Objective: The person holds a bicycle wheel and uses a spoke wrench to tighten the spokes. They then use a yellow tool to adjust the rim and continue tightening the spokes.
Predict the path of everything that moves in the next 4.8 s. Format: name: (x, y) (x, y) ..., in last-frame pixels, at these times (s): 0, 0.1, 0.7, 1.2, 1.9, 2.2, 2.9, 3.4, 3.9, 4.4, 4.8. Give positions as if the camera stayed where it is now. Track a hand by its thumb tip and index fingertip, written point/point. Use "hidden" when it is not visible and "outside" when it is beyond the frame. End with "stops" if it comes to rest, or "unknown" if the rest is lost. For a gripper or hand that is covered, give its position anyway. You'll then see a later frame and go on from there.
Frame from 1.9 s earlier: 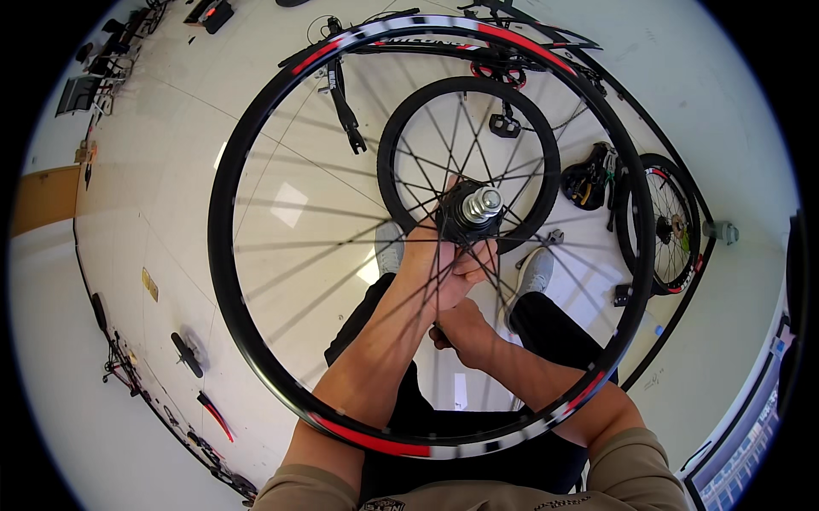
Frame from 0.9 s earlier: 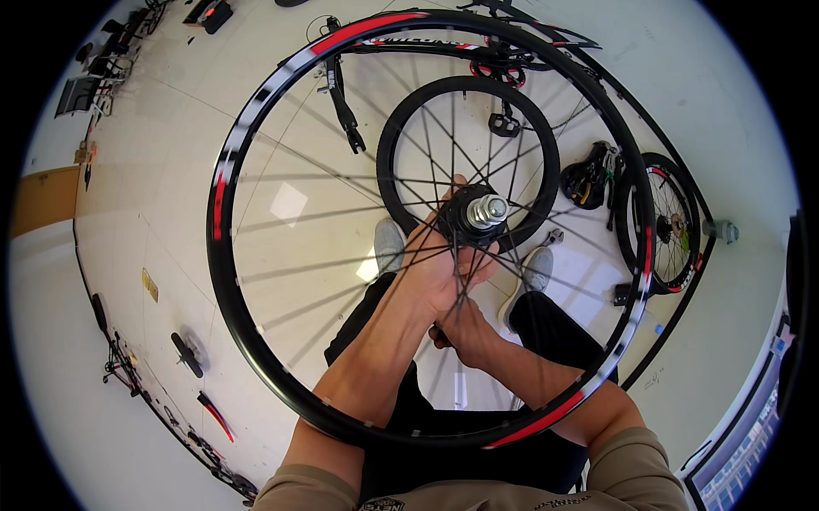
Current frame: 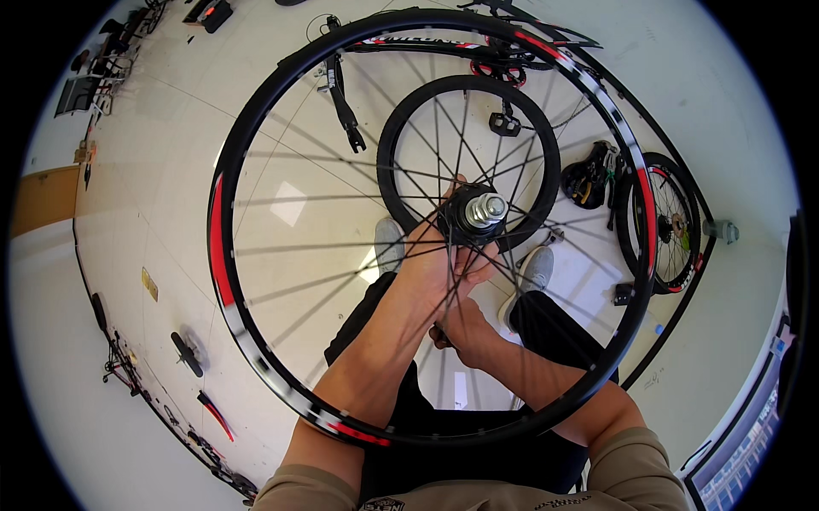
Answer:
black bicycle wheel with red and white decals and yellow rim tape: (467, 217) (466, 217) (469, 216) (474, 217) (470, 219) (471, 222) (474, 217) (474, 208) (470, 205) (480, 203) (483, 202)
grey-handled screwdriver: (439, 336) (438, 336) (441, 335) (442, 336) (439, 336) (452, 319) hidden hidden hidden hidden hidden
left hand: (460, 198)/(450, 241) (462, 199)/(450, 240) (463, 195)/(464, 233) (458, 186)/(473, 227) (464, 194)/(458, 236) (458, 192)/(460, 237) (472, 202)/(461, 238) (469, 202)/(459, 237) (464, 196)/(470, 220) (474, 192)/(481, 223) (472, 185)/(489, 213)
right hand: (425, 310)/(429, 315) (424, 311)/(428, 314) (428, 312)/(429, 313) (429, 310)/(431, 314) (427, 307)/(427, 314) (446, 268)/(444, 282) (488, 232)/(476, 234) (496, 223)/(496, 208) (467, 239)/(460, 233) (497, 218)/(490, 233) (497, 216)/(494, 228)

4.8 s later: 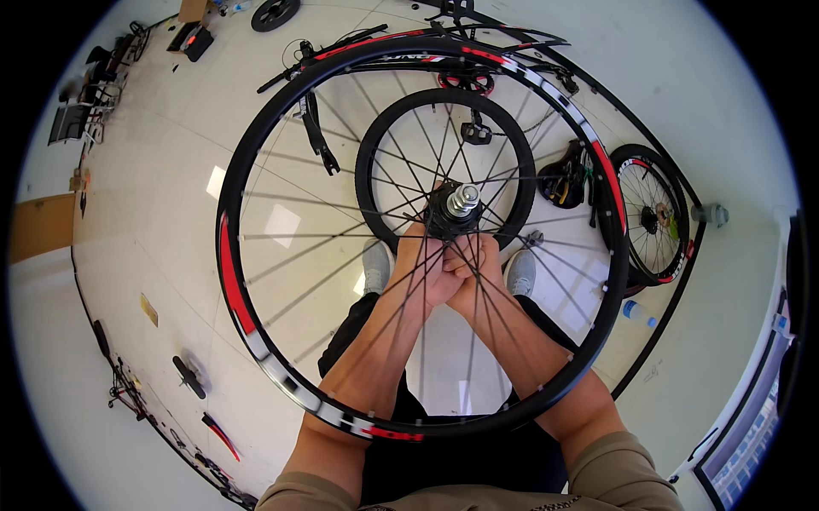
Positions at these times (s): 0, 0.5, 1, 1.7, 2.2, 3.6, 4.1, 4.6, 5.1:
left hand: (437, 199)/(453, 225) (461, 207)/(461, 235) (448, 212)/(450, 233) (449, 209)/(449, 239) (452, 211)/(451, 233) (448, 210)/(448, 238) (453, 217)/(451, 235) (444, 209)/(446, 238) (453, 212)/(450, 243)
right hand: (466, 227)/(461, 239) (480, 226)/(484, 243) (468, 228)/(461, 232) (466, 231)/(460, 235) (467, 230)/(464, 239) (470, 231)/(457, 235) (466, 233)/(461, 234) stops

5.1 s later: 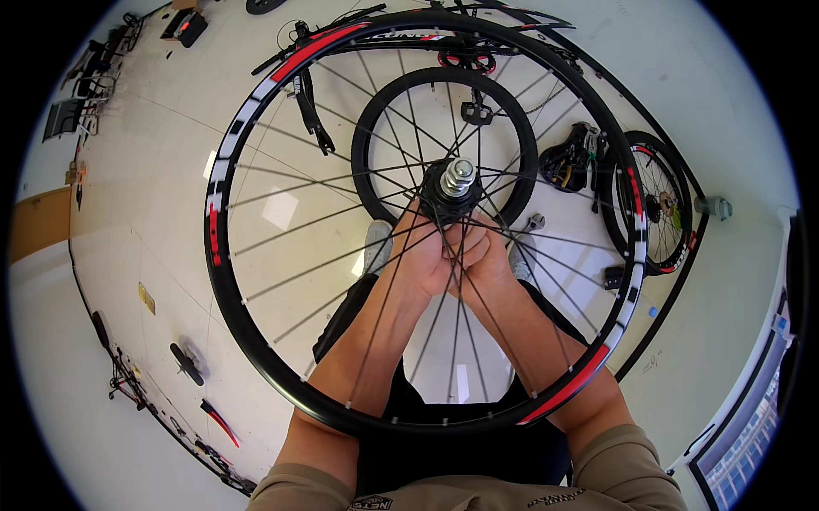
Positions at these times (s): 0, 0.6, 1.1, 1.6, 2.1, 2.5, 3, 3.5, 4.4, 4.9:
black bicycle wheel with red and white decals and yellow rim tape: (448, 194) (448, 193) (445, 195) (449, 193) (446, 192) (442, 192) (447, 191) (437, 195) (443, 193) (468, 192)
left hand: (448, 190)/(444, 223) (447, 193)/(434, 228) (441, 190)/(438, 219) (446, 187)/(444, 223) (446, 189)/(448, 213) (442, 191)/(440, 223) (446, 189)/(448, 215) (440, 187)/(440, 222) (448, 192)/(444, 218) (461, 201)/(460, 222)
right hand: (464, 214)/(460, 218) (466, 211)/(454, 214) (457, 213)/(454, 220) (472, 214)/(460, 217) (463, 211)/(459, 217) (475, 207)/(454, 218) (465, 214)/(458, 216) (465, 211)/(450, 215) (465, 212)/(450, 213) (491, 206)/(473, 221)

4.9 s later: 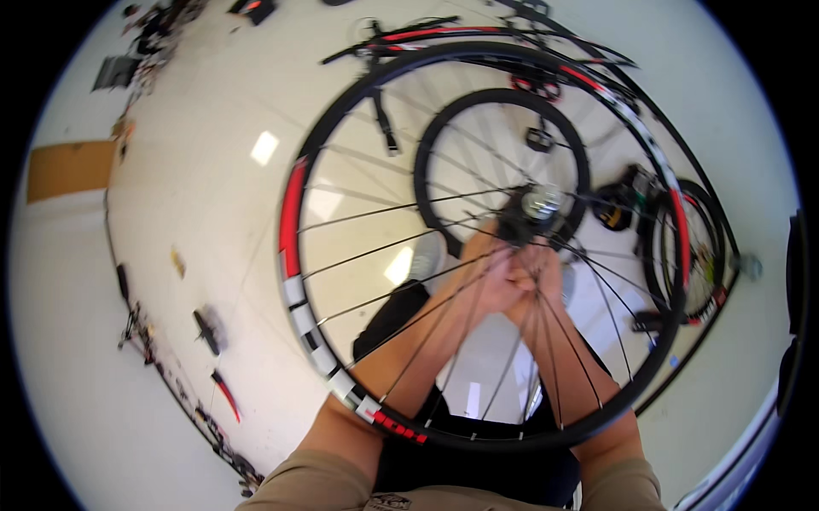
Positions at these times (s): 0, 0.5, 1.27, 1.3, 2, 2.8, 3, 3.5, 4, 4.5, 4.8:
black bicycle wheel with red and white decals and yellow rim tape: (522, 220) (529, 219) (438, 205) (438, 204) (486, 155) (522, 193) (510, 200) (507, 211) (506, 207) (512, 209) (516, 211)
grey-handled screwdriver: hidden hidden (592, 207) (597, 208) (631, 178) hidden hidden hidden (542, 194) (539, 191) (555, 192)
left hand: (514, 227)/(511, 248) (506, 205)/(510, 236) (440, 190)/(434, 230) (438, 191)/(434, 232) (423, 209)/(449, 215) (503, 199)/(508, 202) (518, 199)/(517, 196) (527, 204)/(521, 201) (506, 206)/(507, 202) (507, 216)/(503, 207) (513, 220)/(513, 219)
right hand: (541, 237)/(522, 248) (524, 237)/(518, 240) (658, 205)/(617, 203) (665, 208)/(623, 207) (666, 209)/(655, 217) (526, 218)/(529, 217) (513, 216)/(517, 214) (511, 218)/(520, 206) (533, 222)/(520, 213) (540, 210)/(543, 195) (549, 202)/(546, 206)

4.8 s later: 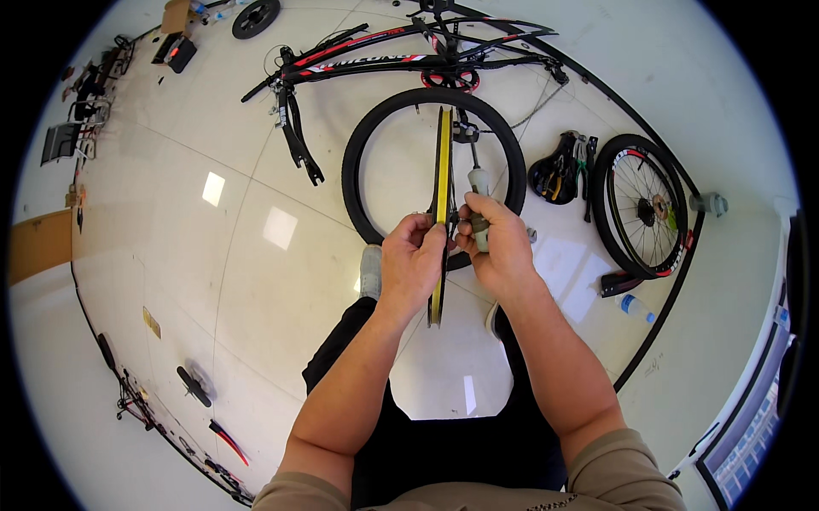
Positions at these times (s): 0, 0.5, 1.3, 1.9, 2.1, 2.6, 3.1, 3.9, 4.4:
black bicycle wheel with red and white decals and yellow rim tape: (442, 215) (442, 215) (454, 214) (452, 214) (452, 211) (456, 212) (449, 227) (419, 212) (423, 211)
grey-handled screwdriver: (479, 187) (475, 187) (495, 174) (488, 175) (491, 174) (502, 173) (493, 176) (439, 219) (409, 222)
left hand: (439, 225)/(442, 222) (442, 226)/(441, 220) (449, 260)/(448, 244) (452, 249)/(446, 241) (442, 247)/(438, 245) (448, 246)/(452, 243) (444, 237)/(444, 251) (364, 207)/(374, 208) (350, 200)/(363, 208)
right hand: (473, 198)/(472, 202) (468, 199)/(466, 200) (473, 184)/(477, 178) (470, 182)/(471, 180) (471, 182)/(472, 180) (483, 178)/(483, 177) (468, 186)/(472, 184) (449, 233)/(448, 221) (420, 238)/(422, 226)

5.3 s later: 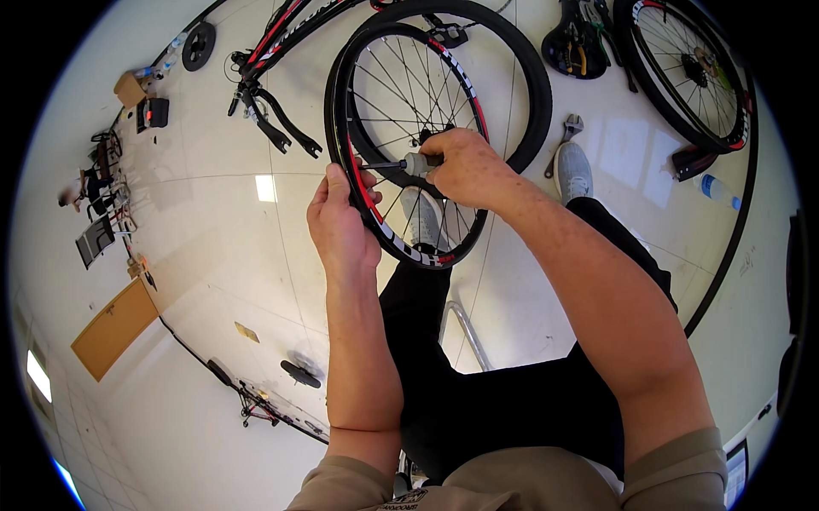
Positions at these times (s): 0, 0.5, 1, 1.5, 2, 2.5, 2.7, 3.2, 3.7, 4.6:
black bicycle wheel with red and white decals and yellow rim tape: (409, 144) (411, 146) (415, 152) (415, 148) (417, 144) (424, 143) (425, 140) (368, 143) (393, 120) (415, 117)
grey-handled screwdriver: (417, 164) (419, 163) (420, 159) (419, 147) (457, 101) (434, 113) (430, 119) (401, 201) (401, 198) (415, 187)
left hand: (330, 164)/(356, 163) (328, 162)/(357, 168) (329, 160)/(359, 168) (334, 160)/(365, 160) (358, 152)/(392, 150) (393, 154)/(416, 151) (385, 161)/(399, 168) (342, 159)/(363, 156) (338, 161)/(364, 157) (357, 154)/(379, 152)
right hand: (443, 171)/(423, 159) (438, 175)/(425, 162) (437, 173)/(430, 156) (434, 166)/(434, 155) (423, 116)/(430, 118) (392, 129)/(410, 136) (396, 148)/(405, 144) (394, 217)/(392, 198) (396, 216)/(394, 196) (409, 211)/(407, 198)

